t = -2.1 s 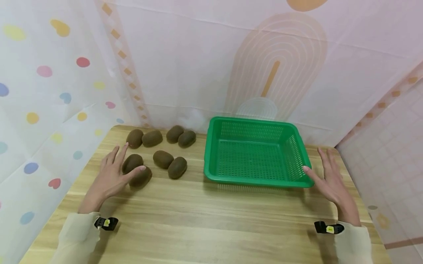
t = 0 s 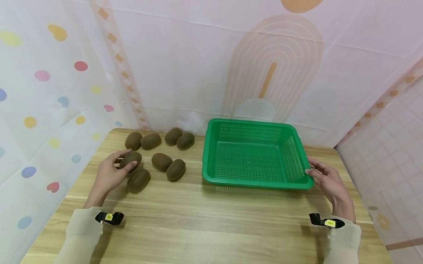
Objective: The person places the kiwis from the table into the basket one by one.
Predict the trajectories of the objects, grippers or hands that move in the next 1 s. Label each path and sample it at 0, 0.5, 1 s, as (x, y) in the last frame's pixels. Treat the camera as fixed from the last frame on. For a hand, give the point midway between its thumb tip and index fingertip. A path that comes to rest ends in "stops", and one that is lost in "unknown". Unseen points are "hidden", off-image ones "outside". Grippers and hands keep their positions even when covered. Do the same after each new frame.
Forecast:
brown kiwi: (131, 161) (139, 156) (152, 150)
left hand: (126, 155) (135, 151) (147, 146)

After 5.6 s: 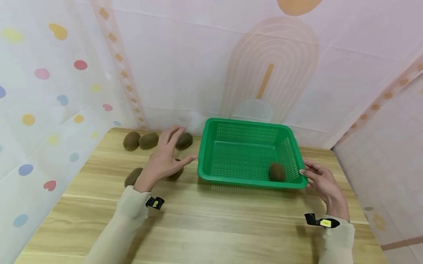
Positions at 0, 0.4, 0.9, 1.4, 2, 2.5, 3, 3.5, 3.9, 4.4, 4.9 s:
brown kiwi: (135, 180) (135, 180) (135, 180) (135, 180) (135, 180) (139, 178) (139, 175) (141, 171) (146, 168) (155, 163) (164, 158)

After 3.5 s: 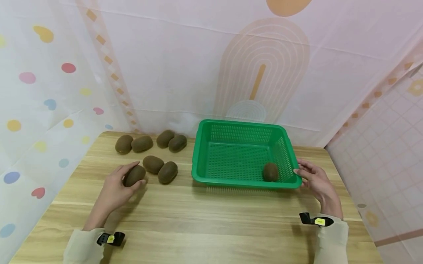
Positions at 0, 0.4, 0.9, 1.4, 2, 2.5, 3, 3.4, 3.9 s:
brown kiwi: (134, 175) (139, 171) (148, 166) (158, 161) (170, 157) (182, 153) (191, 149) (199, 148) (213, 173)
left hand: (134, 171) (138, 167) (146, 161) (155, 156) (168, 152) (180, 148) (189, 146) (197, 144) (202, 145)

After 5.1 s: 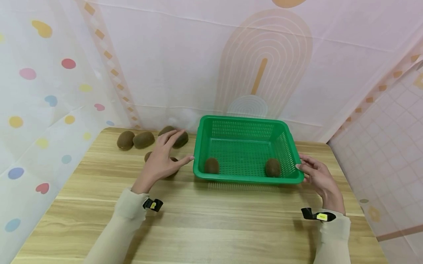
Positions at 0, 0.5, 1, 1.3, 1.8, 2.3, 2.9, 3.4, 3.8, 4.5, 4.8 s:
brown kiwi: (154, 160) (154, 160) (154, 160) (154, 160) (155, 160) (154, 160) (154, 157) (160, 152) (165, 149) (180, 140) (186, 136)
left hand: (179, 144) (166, 148) (156, 150) (153, 152) (151, 156) (150, 156) (150, 152) (154, 148) (159, 144) (174, 136) (180, 133)

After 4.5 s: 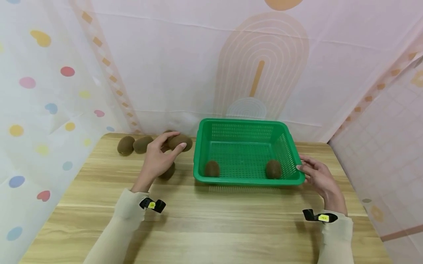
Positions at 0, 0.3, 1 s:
brown kiwi: (180, 143) (186, 140) (195, 137)
left hand: (174, 139) (179, 136) (188, 134)

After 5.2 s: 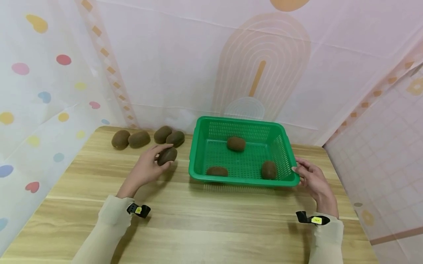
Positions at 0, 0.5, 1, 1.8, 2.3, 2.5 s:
brown kiwi: (167, 156) (174, 148) (182, 143) (194, 140) (202, 141) (210, 156)
left hand: (164, 153) (170, 145) (176, 140) (189, 136) (198, 137) (198, 137)

